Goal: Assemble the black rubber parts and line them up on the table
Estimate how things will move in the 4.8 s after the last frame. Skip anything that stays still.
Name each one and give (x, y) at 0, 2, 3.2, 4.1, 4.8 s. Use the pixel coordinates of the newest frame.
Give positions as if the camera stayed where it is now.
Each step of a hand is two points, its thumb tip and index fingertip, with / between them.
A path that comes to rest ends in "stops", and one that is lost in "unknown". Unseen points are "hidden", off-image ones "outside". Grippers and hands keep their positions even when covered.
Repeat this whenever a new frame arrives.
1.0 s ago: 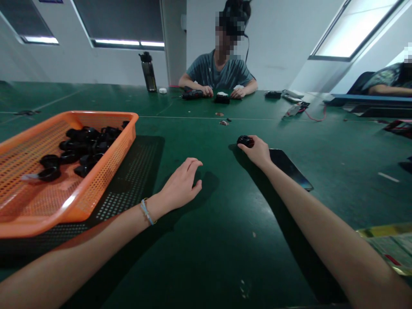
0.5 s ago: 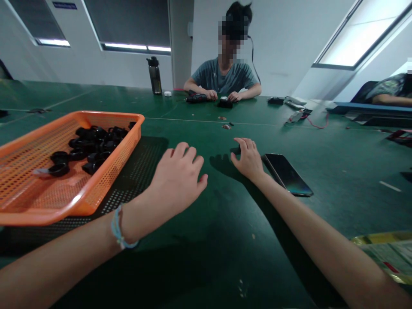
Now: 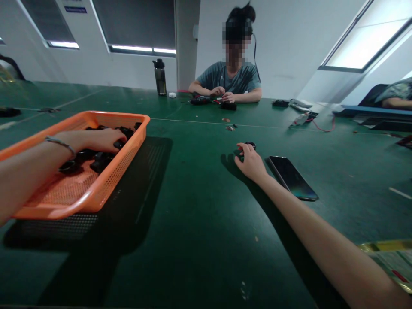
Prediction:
black rubber part with strap: hidden (161, 126) (205, 178) (207, 170) (206, 177)
left hand: (121, 146)/(126, 142) (168, 136)/(160, 124) (208, 194)/(206, 166) (201, 175)/(198, 163) (203, 184)/(202, 170)
right hand: (236, 157)/(235, 146) (236, 158)/(232, 155) (210, 182)/(206, 166) (213, 179)/(214, 169) (208, 187)/(210, 174)

